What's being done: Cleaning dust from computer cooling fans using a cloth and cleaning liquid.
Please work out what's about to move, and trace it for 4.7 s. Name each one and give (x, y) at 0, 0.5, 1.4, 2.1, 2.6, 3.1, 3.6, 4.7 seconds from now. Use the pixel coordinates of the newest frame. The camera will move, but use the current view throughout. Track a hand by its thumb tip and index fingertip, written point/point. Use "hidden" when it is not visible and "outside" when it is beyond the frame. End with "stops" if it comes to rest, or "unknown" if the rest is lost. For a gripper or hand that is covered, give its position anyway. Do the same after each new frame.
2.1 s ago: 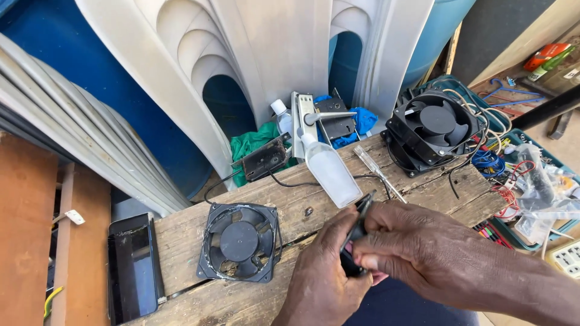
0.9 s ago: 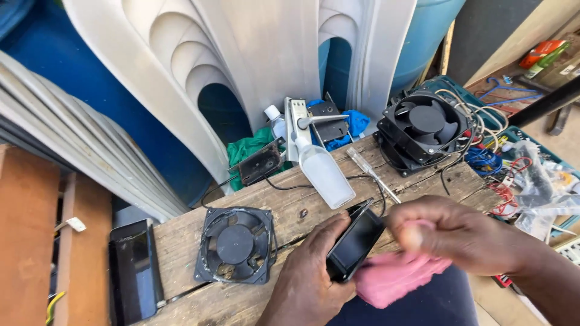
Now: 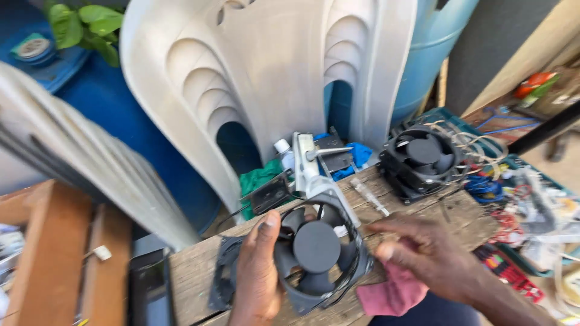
black square cooling fan: (317, 248) (429, 177) (397, 186) (408, 144) (442, 136) (441, 137) (435, 139) (445, 157)
pink cloth: (394, 288) (470, 249) (456, 270) (263, 255) (404, 228) (353, 202) (326, 219) (326, 219)
left hand: (274, 212)/(291, 203) (361, 212)/(360, 198) (382, 294)/(363, 256) (323, 251)/(244, 231) (373, 225)/(372, 223) (338, 215)/(327, 201) (360, 191)/(353, 188) (397, 156)/(406, 135)
right hand: (380, 249)/(367, 224) (482, 184)/(464, 190) (444, 209)/(419, 220) (454, 165)/(426, 204) (466, 153)/(453, 160) (444, 156)/(449, 197) (460, 128)/(473, 130) (464, 175)/(464, 165)

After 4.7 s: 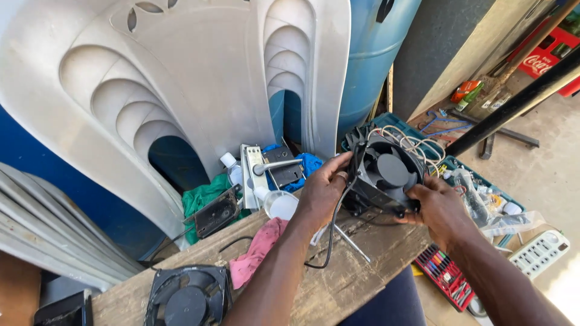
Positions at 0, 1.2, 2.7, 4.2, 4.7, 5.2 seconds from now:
black square cooling fan: (388, 174) (426, 159) (380, 164) stops
left hand: (342, 175)/(351, 152) (355, 147)/(364, 138) (341, 197)/(332, 189) (386, 197)/(347, 172) (384, 205)/(347, 178) (331, 187)/(330, 170)
right hand: (406, 190)/(406, 180) (457, 163)/(455, 169) (396, 146)/(394, 143) (390, 139)/(391, 149) (388, 140)/(387, 149) (387, 142)/(387, 142)

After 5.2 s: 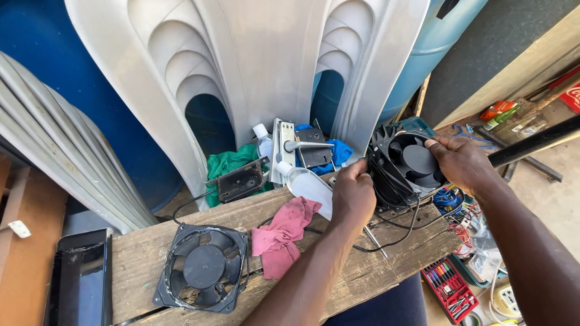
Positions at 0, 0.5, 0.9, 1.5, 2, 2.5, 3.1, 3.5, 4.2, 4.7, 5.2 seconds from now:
left hand: (365, 177)/(365, 160) (364, 162)/(371, 149) (365, 157)/(375, 148) (370, 171)/(372, 145) (409, 206)/(375, 141) (402, 201)/(369, 137) (370, 164)/(362, 131) (366, 165)/(363, 142) (356, 168)/(373, 146) (359, 173)/(372, 150) (359, 175)/(370, 163)
right hand: (429, 142)/(427, 143) (428, 141)/(419, 147) (429, 142)/(421, 148) (429, 142)/(422, 147) (437, 145)/(439, 142) (431, 144)/(428, 148) (436, 149)/(427, 153) (438, 150)/(428, 153) (432, 143)/(430, 142) (430, 146)/(423, 147) (438, 153)/(432, 150)

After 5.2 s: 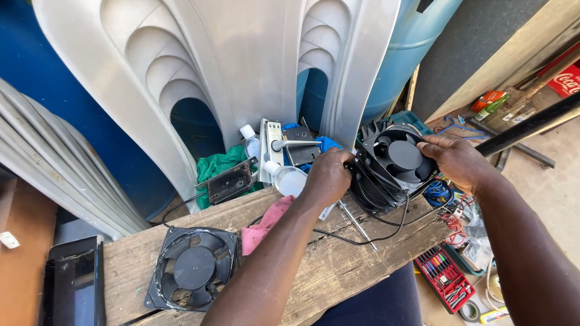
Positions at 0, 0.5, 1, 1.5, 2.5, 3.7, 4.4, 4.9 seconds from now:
black square cooling fan: (402, 158) (404, 159) (404, 159) (404, 159) (404, 159) (400, 148) (405, 145) (409, 157)
dusty black square cooling fan: (195, 268) (195, 268) (200, 269) (218, 278) (307, 200) (321, 185) (316, 182) (314, 183)
pink cloth: (264, 226) (264, 226) (252, 260) (261, 258) (303, 280) stops
left hand: (344, 170)/(355, 158) (267, 168)/(281, 154) (170, 261)/(151, 248) (178, 262)/(186, 253) (282, 205)/(256, 179) (298, 185)/(278, 162) (294, 180)/(275, 159) (288, 183)/(275, 160)
right hand: (418, 143)/(414, 141) (437, 126)/(426, 118) (266, 240)/(263, 240) (279, 248)/(269, 228) (349, 234)/(346, 234) (387, 183)/(456, 142) (386, 188)/(465, 139) (396, 193)/(469, 155)

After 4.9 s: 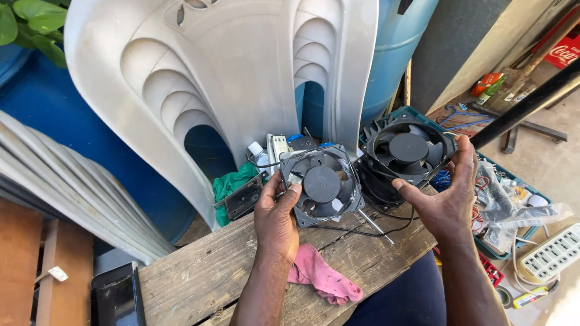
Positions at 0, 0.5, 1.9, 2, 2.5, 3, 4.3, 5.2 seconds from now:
black square cooling fan: (408, 149) (404, 157) (423, 175) (455, 173) (494, 174) (429, 165) (402, 155) (398, 155)
dusty black square cooling fan: (321, 184) (319, 199) (317, 191) (317, 194) (324, 193) (307, 193) (284, 225) (260, 247)
left hand: (297, 187)/(282, 168) (293, 200)/(280, 179) (286, 190)/(282, 161) (286, 191)/(288, 166) (295, 191)/(294, 169) (277, 194)/(272, 166) (259, 232)/(245, 205) (247, 254)/(231, 234)
right hand: (398, 183)/(461, 138) (426, 152)/(442, 180) (453, 143)/(427, 133) (460, 153)/(427, 135) (476, 147)/(460, 133) (465, 134)/(452, 129) (431, 140)/(427, 144) (323, 198)/(327, 178)

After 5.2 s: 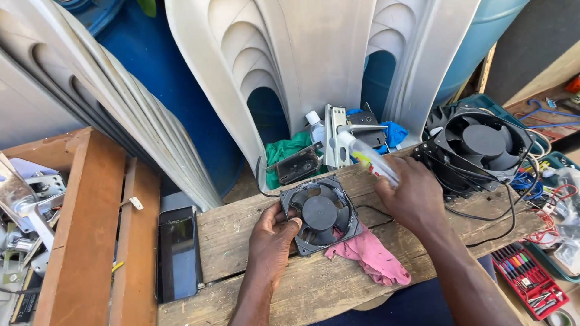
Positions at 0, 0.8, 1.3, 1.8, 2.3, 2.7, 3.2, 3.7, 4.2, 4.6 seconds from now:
dusty black square cooling fan: (319, 214) (328, 224) (328, 224) (313, 218) (314, 224) (309, 227) (309, 230) (306, 233) (305, 229) (309, 228)
clear plastic bottle with white cap: (372, 160) (376, 199) (386, 203) (398, 210) (400, 206) (392, 211) (393, 207) (386, 205) (398, 209) (424, 190)
left hand: (298, 220)/(282, 199) (333, 208)/(318, 179) (293, 197)/(292, 177) (290, 211)/(287, 221) (297, 212)/(295, 198) (297, 210)/(292, 206) (296, 210)/(294, 201) (292, 211)/(298, 201) stops
right hand: (382, 178)/(387, 158) (399, 221)/(389, 188) (403, 223)/(393, 197) (413, 216)/(408, 198) (416, 214)/(408, 196) (407, 216)/(400, 197) (404, 214)/(400, 191) (399, 212)/(394, 188) (433, 216)/(419, 189) (415, 217)/(416, 186)

